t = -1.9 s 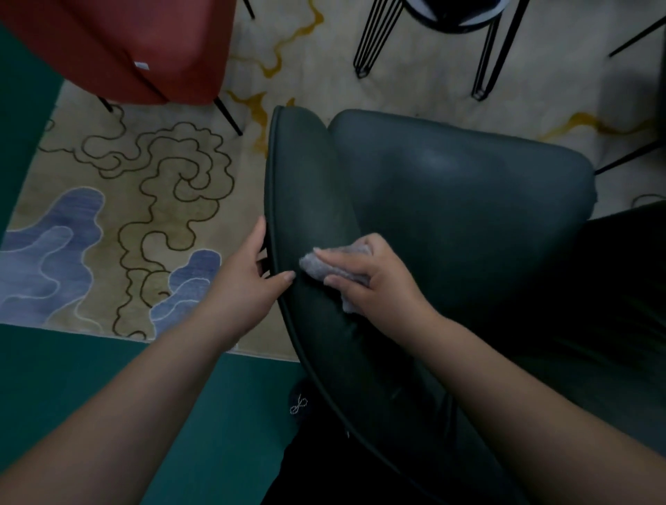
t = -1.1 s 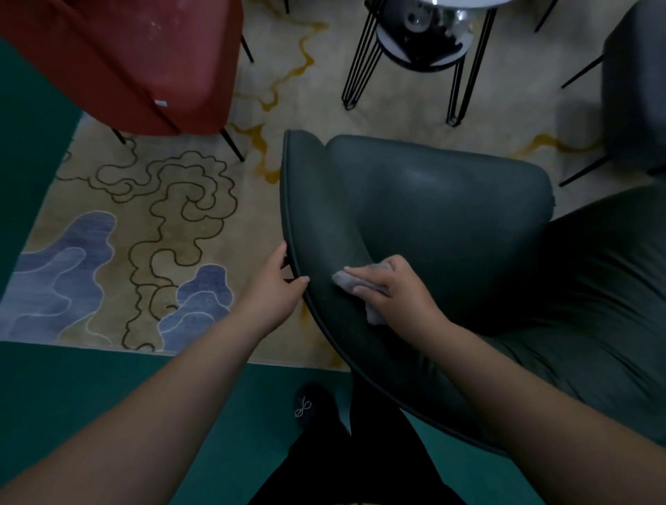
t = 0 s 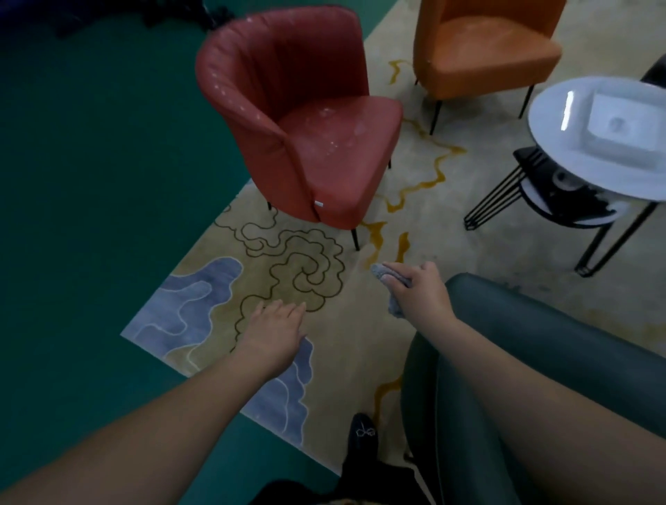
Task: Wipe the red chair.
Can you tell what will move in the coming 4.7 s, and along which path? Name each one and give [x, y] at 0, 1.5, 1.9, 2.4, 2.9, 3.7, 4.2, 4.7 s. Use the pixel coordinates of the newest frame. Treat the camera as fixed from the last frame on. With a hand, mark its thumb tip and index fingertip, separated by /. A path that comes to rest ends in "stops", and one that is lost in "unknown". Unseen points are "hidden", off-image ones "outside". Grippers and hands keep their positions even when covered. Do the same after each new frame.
gray cleaning cloth: [390, 281] [443, 59] [405, 35] [364, 57] [339, 107] [324, 135] [321, 142] [340, 133]
left hand: [305, 325]/[303, 296] [360, 92]/[353, 77] [336, 83]/[324, 70] [318, 102]/[303, 95] [326, 145]/[305, 139] [329, 163]/[306, 156] [321, 173]/[305, 161] [334, 160]/[317, 154]
right hand: [386, 269]/[386, 258] [438, 50]/[439, 50] [399, 28]/[399, 29] [360, 53]/[357, 53] [334, 104]/[330, 104] [324, 136]/[319, 132] [321, 144]/[317, 141] [341, 138]/[335, 134]

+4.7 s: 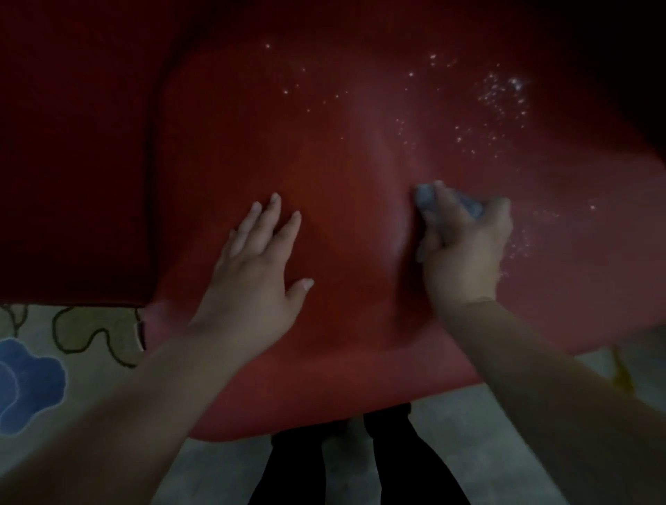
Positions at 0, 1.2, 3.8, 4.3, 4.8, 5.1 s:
gray cleaning cloth: [444, 204] [592, 182] hidden hidden hidden [495, 69]
left hand: [310, 276]/[295, 205] [398, 251]/[374, 179] unknown
right hand: [428, 222]/[429, 191] [553, 200]/[567, 195] unknown

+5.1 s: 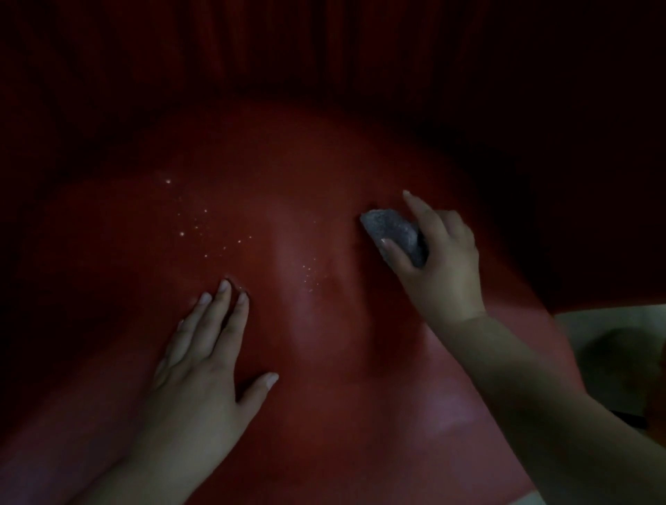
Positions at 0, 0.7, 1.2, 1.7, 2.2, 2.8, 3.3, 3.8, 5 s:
gray cleaning cloth: [393, 232] [334, 221] [388, 216] [320, 201] [240, 199] [145, 249] [141, 225] [136, 295] hidden
left hand: [278, 372]/[248, 289] [210, 376]/[197, 309] [205, 383]/[191, 307] [179, 367]/[153, 300] [160, 352]/[121, 284] [184, 368]/[115, 275] [181, 361]/[104, 268] [174, 357]/[97, 267] unknown
right hand: [387, 240]/[413, 189] [321, 240]/[354, 196] [377, 231]/[401, 198] [304, 209]/[321, 194] [246, 212]/[249, 167] [152, 256]/[121, 213] [146, 230]/[111, 190] [146, 304]/[110, 267] unknown

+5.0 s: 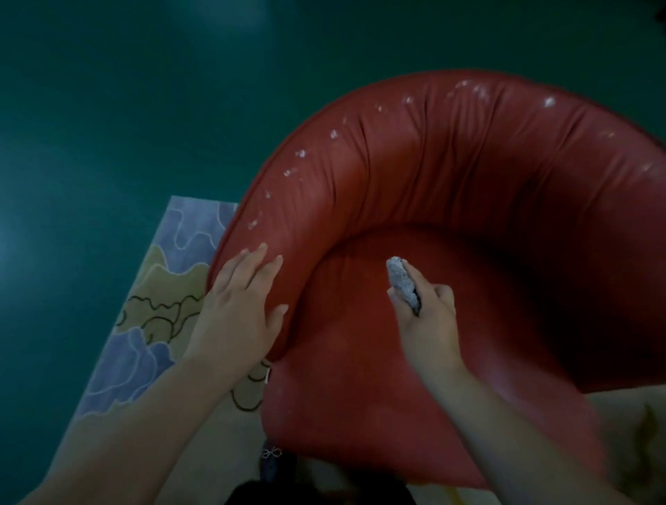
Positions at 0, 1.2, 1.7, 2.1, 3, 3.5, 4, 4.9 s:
gray cleaning cloth: [403, 283] [271, 263] [254, 234] [258, 228] [257, 206] [278, 192] [288, 172] [342, 116]
left hand: [284, 305]/[276, 254] [235, 222]/[248, 173] [239, 216]/[251, 176] [240, 213]/[250, 174] [253, 191]/[261, 155] [275, 159]/[297, 137] [280, 155]/[305, 131] [285, 144]/[317, 104]
right hand: [391, 291]/[404, 259] [264, 275]/[292, 247] [239, 222]/[275, 222] [252, 217]/[286, 209] [249, 204]/[279, 188] [271, 190]/[291, 174] [283, 166]/[302, 154] [337, 109]/[356, 100]

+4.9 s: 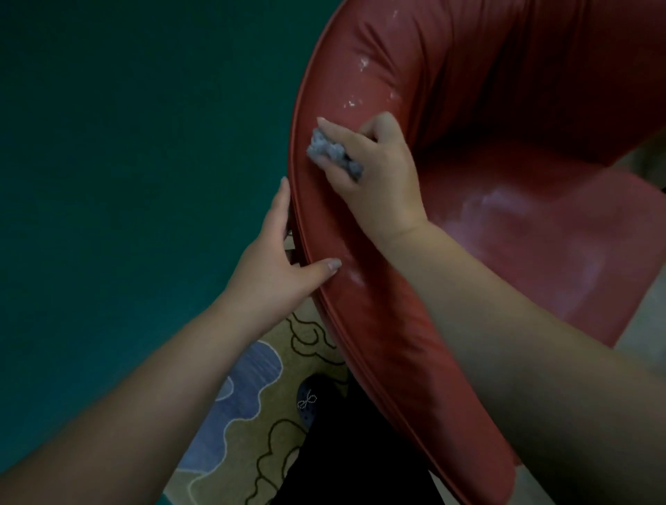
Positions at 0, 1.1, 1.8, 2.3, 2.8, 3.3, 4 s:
gray cleaning cloth: [333, 154] [367, 91] [408, 148] [418, 92] [392, 41] outside outside
left hand: [344, 261]/[287, 172] [334, 151]/[297, 68] [338, 114]/[328, 22] [352, 78]/[351, 1] [356, 74]/[354, 2] [375, 26]/outside outside
right hand: [321, 152]/[328, 119] [354, 93]/[367, 62] [399, 142]/[418, 119] [412, 80]/[424, 69] [386, 45]/[408, 6] outside outside

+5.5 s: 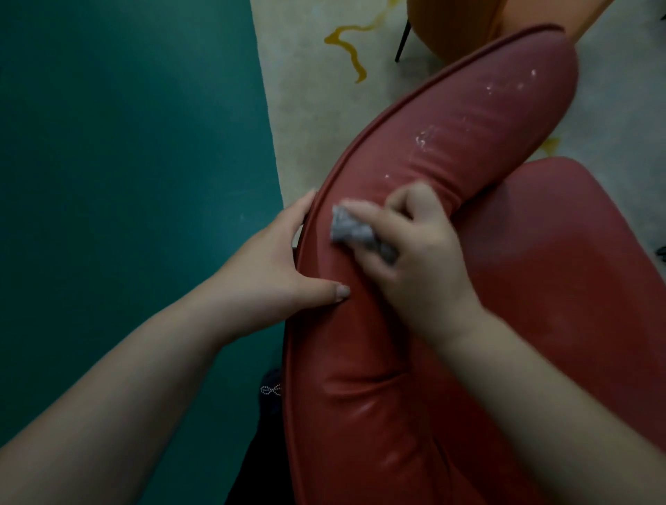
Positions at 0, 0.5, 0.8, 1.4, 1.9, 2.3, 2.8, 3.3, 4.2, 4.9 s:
gray cleaning cloth: [358, 232] [376, 200] [434, 133] [475, 111] [529, 77] [542, 70] [539, 96] [516, 146] [477, 158] [564, 96]
left hand: [355, 295]/[333, 186] [351, 242]/[362, 139] [374, 196]/[389, 108] [428, 149]/[448, 62] [472, 109]/[493, 34] [488, 105]/[510, 30] [507, 107]/[532, 21] [508, 105]/[563, 37] [503, 109]/[548, 48] [381, 50]/[418, 8]
right hand: [356, 234]/[353, 196] [368, 200]/[380, 163] [420, 128]/[449, 98] [465, 112]/[488, 79] [521, 79]/[547, 51] [538, 71]/[565, 45] [535, 92]/[561, 72] [507, 144]/[533, 122] [465, 155]/[494, 134] [576, 62]/[589, 65]

